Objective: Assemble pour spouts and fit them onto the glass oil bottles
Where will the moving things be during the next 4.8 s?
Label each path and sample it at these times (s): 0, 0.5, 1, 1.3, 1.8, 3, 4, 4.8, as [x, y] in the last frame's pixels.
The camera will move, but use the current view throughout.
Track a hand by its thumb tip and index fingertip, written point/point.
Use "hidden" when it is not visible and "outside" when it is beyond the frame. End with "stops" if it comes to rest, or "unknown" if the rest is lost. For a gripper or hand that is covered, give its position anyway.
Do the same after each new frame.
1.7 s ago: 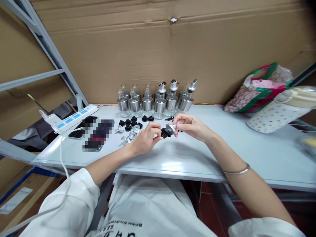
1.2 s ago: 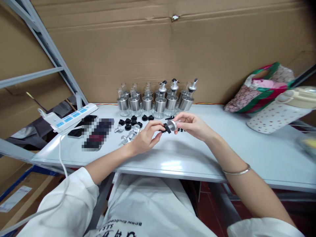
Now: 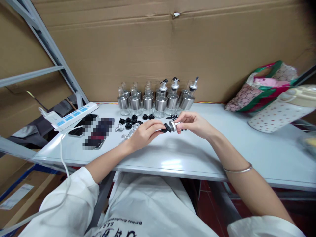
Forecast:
black ribbed stopper: [167, 128] [169, 132] [169, 135] [169, 137] [169, 136] [170, 138] stops
silver pour spout: [174, 126] [173, 130] [173, 131] [173, 132] [173, 132] [173, 134] stops
left hand: [161, 132]/[165, 129] [164, 137]/[166, 134] [166, 140]/[176, 128] [166, 142]/[176, 131] [166, 140]/[175, 131] [165, 140]/[173, 134] [168, 147]/[172, 137] [169, 146]/[174, 136]
right hand: [176, 127]/[176, 124] [175, 130]/[174, 128] [173, 131]/[173, 130] [174, 132]/[173, 131] [173, 130]/[172, 130] [172, 133]/[172, 132] stops

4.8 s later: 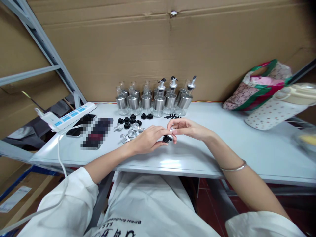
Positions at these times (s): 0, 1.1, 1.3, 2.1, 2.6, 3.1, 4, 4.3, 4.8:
black ribbed stopper: [167, 139] [167, 136] [168, 136] [165, 129] [165, 130] [164, 132] [163, 134] stops
silver pour spout: [169, 134] [169, 132] [168, 131] [168, 125] [168, 125] [167, 127] hidden hidden hidden
left hand: [167, 145]/[172, 135] [167, 142]/[167, 131] [167, 142]/[166, 133] [167, 135]/[161, 128] [167, 133]/[160, 129] [167, 136]/[158, 129] [164, 138]/[159, 131] [163, 140]/[159, 131] [164, 142]/[156, 135]
right hand: [171, 133]/[169, 132] [170, 133]/[168, 131] [169, 131]/[167, 130] [167, 133]/[163, 127] [167, 135]/[162, 129] [167, 137]/[161, 132] [166, 139]/[162, 133] [167, 140]/[162, 135] [168, 142]/[163, 137]

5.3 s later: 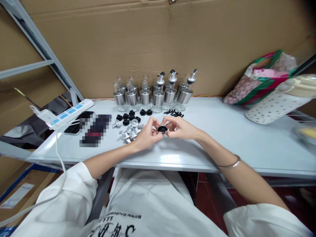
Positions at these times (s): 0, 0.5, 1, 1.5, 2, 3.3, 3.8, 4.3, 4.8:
black ribbed stopper: [162, 130] [163, 125] [163, 130] [160, 129] [158, 128] [155, 134] stops
silver pour spout: hidden [164, 121] [163, 126] [161, 125] [160, 124] [159, 130] [158, 129] [161, 131] [162, 131]
black flip cap lever: hidden hidden hidden hidden [177, 112] [167, 131] [166, 126] [168, 132] [169, 132]
left hand: [162, 135]/[157, 127] [165, 131]/[159, 123] [166, 135]/[165, 126] [160, 133]/[161, 126] [163, 130]/[160, 126] [165, 132]/[162, 135] [164, 129]/[162, 131] [167, 132]/[164, 134] [168, 131]/[165, 138]
right hand: [167, 135]/[164, 130] [163, 129]/[166, 125] [167, 128]/[168, 127] [185, 115]/[182, 117] [181, 113]/[178, 115] [171, 132]/[171, 131] [169, 129]/[169, 127] [170, 133]/[170, 129] [169, 133]/[170, 130]

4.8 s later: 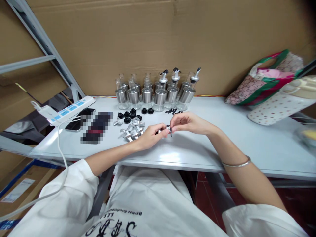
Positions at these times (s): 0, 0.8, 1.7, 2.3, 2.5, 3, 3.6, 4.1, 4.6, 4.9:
black ribbed stopper: [157, 132] [156, 133] [157, 135] hidden hidden hidden hidden [157, 133] [158, 135] [159, 126]
silver pour spout: [163, 130] [163, 130] [163, 132] [164, 132] [165, 133] [167, 134] [167, 137] [163, 133] [164, 134] [165, 129]
left hand: [170, 130]/[167, 136] [170, 132]/[165, 138] [169, 133]/[163, 139] [171, 133]/[165, 140] [171, 134]/[164, 141] [171, 135]/[166, 141] [171, 138]/[169, 145] [171, 139]/[165, 131] [168, 141]/[164, 131] [170, 136]/[164, 125]
right hand: [172, 132]/[172, 129] [171, 133]/[172, 129] [171, 135]/[170, 129] [171, 135]/[172, 129] [171, 136]/[172, 130] [171, 138]/[170, 131] [171, 142]/[168, 135] [171, 138]/[171, 130] [172, 139]/[170, 131] [171, 137]/[173, 129]

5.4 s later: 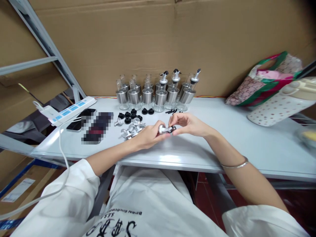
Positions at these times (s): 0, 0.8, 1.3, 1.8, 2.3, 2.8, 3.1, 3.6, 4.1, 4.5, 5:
black ribbed stopper: [159, 130] [158, 132] [160, 122] [162, 113] [153, 96] [154, 87] [177, 95] [172, 98] [173, 98] [173, 102] [170, 100]
silver pour spout: [164, 130] [163, 130] [164, 126] [163, 108] [155, 92] [156, 82] [180, 89] [176, 94] [176, 94] [174, 96] [171, 93]
black flip cap lever: [172, 129] [170, 130] [163, 122] [165, 103] [161, 91] [157, 76] [188, 82] [185, 88] [186, 87] [177, 87] [172, 88]
glass oil bottle with steel sleeve: [148, 97] [148, 97] [148, 97] [148, 97] [148, 97] [147, 93] [172, 112] [162, 123] [165, 127] stops
left hand: [170, 134]/[164, 130] [170, 134]/[163, 133] [165, 125]/[164, 129] [164, 124]/[162, 122] [166, 129]/[165, 125] [167, 129]/[162, 123] [167, 128]/[163, 118] [168, 138]/[169, 132] [167, 142]/[170, 135] [167, 143]/[170, 134] [168, 143]/[171, 137]
right hand: [172, 135]/[173, 127] [170, 131]/[177, 134] [166, 120]/[176, 129] [161, 106]/[159, 106] [151, 95]/[152, 96] [152, 79]/[155, 81] [181, 80]/[178, 86] [179, 85]/[179, 93] [180, 84]/[174, 91] [177, 86]/[169, 97] [174, 90]/[166, 99]

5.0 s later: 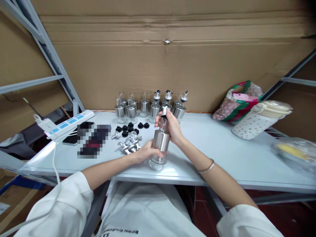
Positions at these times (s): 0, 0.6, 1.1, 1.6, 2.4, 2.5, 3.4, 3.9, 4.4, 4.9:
black ribbed stopper: [164, 117] [162, 117] [162, 118] [161, 120] [158, 121] stops
silver pour spout: [164, 111] [164, 112] [163, 113] [162, 115] [159, 115] stops
black flip cap lever: [165, 107] [166, 108] [164, 109] [163, 111] [160, 110] stops
left hand: [163, 156]/[166, 150] [162, 154]/[165, 149] [159, 154]/[163, 148] [156, 154]/[161, 150] [155, 153]/[161, 150] [156, 153]/[160, 150] [161, 150]/[161, 148] stops
right hand: [167, 109]/[160, 115] [164, 112]/[159, 113] [164, 113]/[158, 116] [163, 115]/[159, 118] [158, 116]/[157, 118] [156, 119]/[157, 117] [152, 125]/[160, 117] [153, 123]/[160, 117] [155, 121]/[162, 118] [155, 120]/[162, 118]

